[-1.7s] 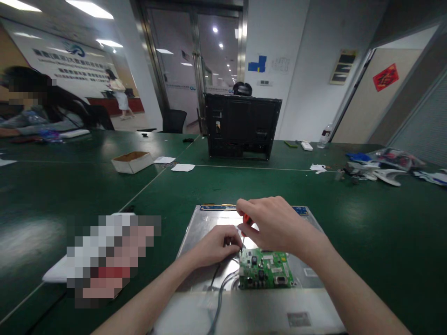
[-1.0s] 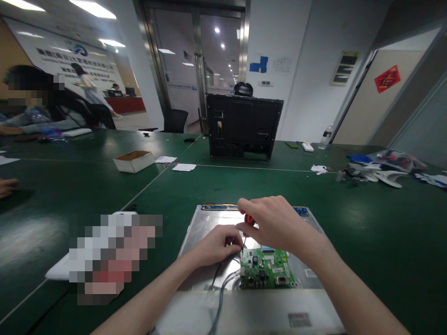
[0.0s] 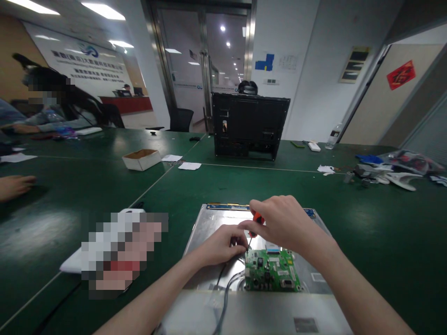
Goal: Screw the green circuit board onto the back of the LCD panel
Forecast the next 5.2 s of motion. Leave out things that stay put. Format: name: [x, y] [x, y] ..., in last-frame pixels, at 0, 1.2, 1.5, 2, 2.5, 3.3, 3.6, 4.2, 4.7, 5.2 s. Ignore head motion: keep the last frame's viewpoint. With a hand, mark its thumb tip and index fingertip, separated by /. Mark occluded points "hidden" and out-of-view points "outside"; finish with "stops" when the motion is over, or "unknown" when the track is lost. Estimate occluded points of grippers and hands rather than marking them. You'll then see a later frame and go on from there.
right hand: [244, 222]/[258, 221] [253, 228]/[251, 220] [249, 224]/[254, 221] [253, 226]/[252, 220] [250, 230]/[251, 220] [248, 228]/[252, 220] [251, 228]/[250, 218] [247, 225]/[252, 220] [252, 227]/[252, 222] [252, 228]/[252, 220]

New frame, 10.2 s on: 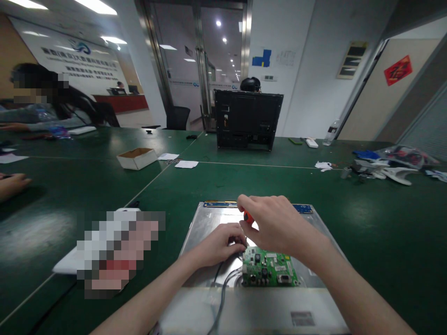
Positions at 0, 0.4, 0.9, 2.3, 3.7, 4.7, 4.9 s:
orange-handled screwdriver: [248, 219] [247, 219] [248, 219] [261, 206] [263, 230] [276, 225] [275, 224]
left hand: [244, 248]/[247, 249] [243, 248]/[245, 247] [244, 248]/[247, 248] [236, 231]/[240, 235] [240, 284]/[247, 289] [241, 279]/[249, 286] [241, 279]/[250, 286]
right hand: [245, 220]/[244, 215] [246, 220]/[245, 217] [248, 221]/[246, 216] [260, 208]/[259, 203] [261, 231]/[260, 224] [272, 216]/[280, 209] [274, 215]/[278, 214]

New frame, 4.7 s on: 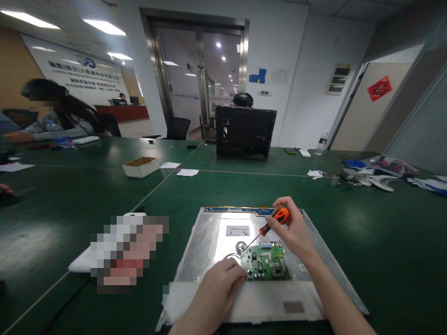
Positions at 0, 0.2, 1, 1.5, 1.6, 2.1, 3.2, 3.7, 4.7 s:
orange-handled screwdriver: [270, 224] [269, 223] [257, 239] [255, 245] stops
right hand: [266, 216]/[273, 210] [267, 214]/[272, 214] [250, 237]/[251, 232] [247, 250]/[247, 240] [247, 251]/[246, 240] [245, 252]/[246, 241] [243, 255]/[247, 234] [244, 255]/[248, 236] [245, 252]/[248, 232]

